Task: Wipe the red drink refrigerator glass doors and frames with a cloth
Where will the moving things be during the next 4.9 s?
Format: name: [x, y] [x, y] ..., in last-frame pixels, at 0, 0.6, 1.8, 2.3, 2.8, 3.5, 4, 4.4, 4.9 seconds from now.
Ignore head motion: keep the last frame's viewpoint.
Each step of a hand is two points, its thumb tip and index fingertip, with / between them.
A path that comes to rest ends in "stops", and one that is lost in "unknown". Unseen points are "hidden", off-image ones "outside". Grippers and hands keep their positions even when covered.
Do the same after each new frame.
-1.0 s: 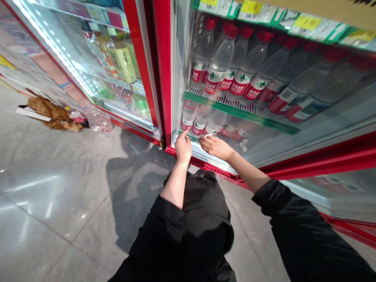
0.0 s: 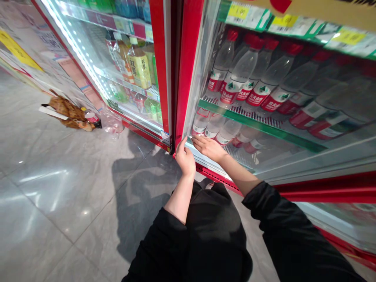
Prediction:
small soiled white cloth: [196, 139] [185, 137] [188, 144] [186, 148] [188, 145] [204, 152] [207, 152] [208, 148] [223, 158]
left hand: [184, 149]/[187, 137] [180, 151]/[182, 138] [173, 153]/[174, 142] [181, 154]/[182, 145] [180, 152]/[179, 144] [183, 151]/[187, 143] [191, 150]/[197, 142] [197, 151]/[205, 144] [204, 153]/[214, 148]
right hand: [198, 147]/[192, 145] [189, 144]/[184, 142] [188, 148]/[181, 147] [187, 151]/[179, 148] [189, 150]/[181, 145] [208, 158]/[198, 152] [209, 160]/[200, 154] [215, 158]/[207, 150] [229, 166]/[222, 158]

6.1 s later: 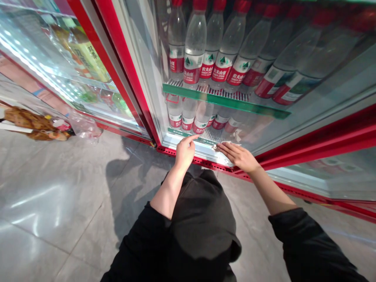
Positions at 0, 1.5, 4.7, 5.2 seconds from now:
small soiled white cloth: [220, 146] [241, 156] [208, 156] [210, 154]
left hand: [191, 142]/[201, 136] [199, 145]/[210, 140] [184, 144]/[192, 141] [213, 145]/[209, 147]
right hand: [226, 155]/[216, 148] [247, 164]/[237, 156] [213, 145]/[210, 147] [206, 146]/[205, 148]

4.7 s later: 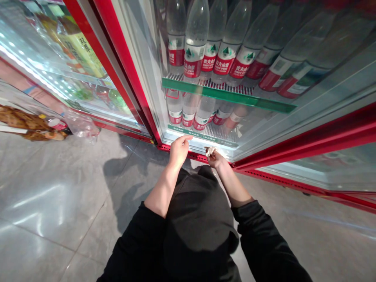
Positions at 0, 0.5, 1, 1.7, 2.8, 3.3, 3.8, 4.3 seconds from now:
small soiled white cloth: [210, 152] [212, 150] [215, 150] hidden [179, 140] [177, 139] [166, 140] [164, 139]
left hand: [186, 141]/[194, 138] [216, 141]/[211, 144] [217, 146]/[215, 145] unknown
right hand: [214, 141]/[211, 143] [207, 143]/[206, 144] [240, 139]/[233, 137] [224, 144]/[213, 127] [210, 144]/[197, 131] [196, 149]/[180, 138] [202, 150]/[189, 139] [196, 151]/[183, 140]

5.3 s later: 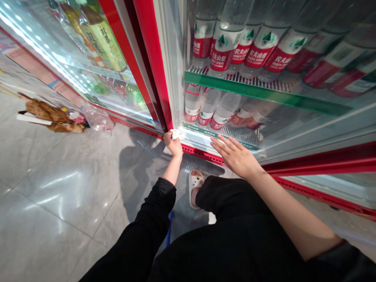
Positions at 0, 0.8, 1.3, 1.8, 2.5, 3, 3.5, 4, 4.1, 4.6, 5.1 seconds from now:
small soiled white cloth: [176, 134] [178, 139] [181, 140] [188, 144] [183, 139] [181, 140] [183, 140] [201, 148] [198, 145] [212, 151] [205, 147]
left hand: [175, 136]/[174, 135] [177, 141]/[176, 139] [179, 142]/[179, 140] [185, 146]/[184, 144] [181, 140]/[180, 139] [179, 141]/[179, 139] [180, 141]/[181, 139] [196, 146]/[197, 145] [195, 144]/[195, 142] [206, 149]/[207, 148] [203, 142]/[198, 140]
right hand: [221, 155]/[212, 142] [223, 157]/[214, 144] [231, 158]/[223, 147] [236, 160]/[229, 146] [240, 159]/[233, 146] [235, 158]/[228, 146] [244, 161]/[238, 149] [242, 162]/[236, 150] [243, 162]/[238, 150] [249, 165]/[244, 155] [259, 171]/[256, 161]

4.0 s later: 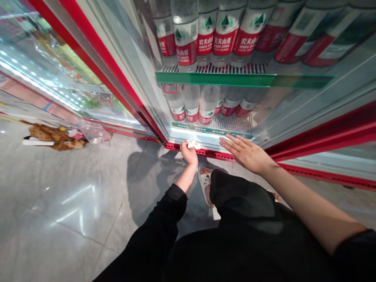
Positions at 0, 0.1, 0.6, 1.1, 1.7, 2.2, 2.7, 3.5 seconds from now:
small soiled white cloth: [194, 145] [190, 143] [204, 147] [196, 143] [208, 143] [232, 150] [235, 152] [244, 155]
left hand: [189, 144]/[189, 143] [186, 143]/[186, 141] [198, 146]/[199, 144] [193, 139]/[189, 138] [204, 144]/[204, 142] [225, 152]/[227, 149] [232, 153]/[234, 151] [241, 154]/[239, 154]
right hand: [232, 153]/[222, 142] [233, 153]/[223, 142] [241, 156]/[231, 146] [252, 160]/[244, 150] [261, 161]/[256, 150] [273, 163]/[263, 150] [280, 167]/[267, 156] [281, 168]/[268, 156]

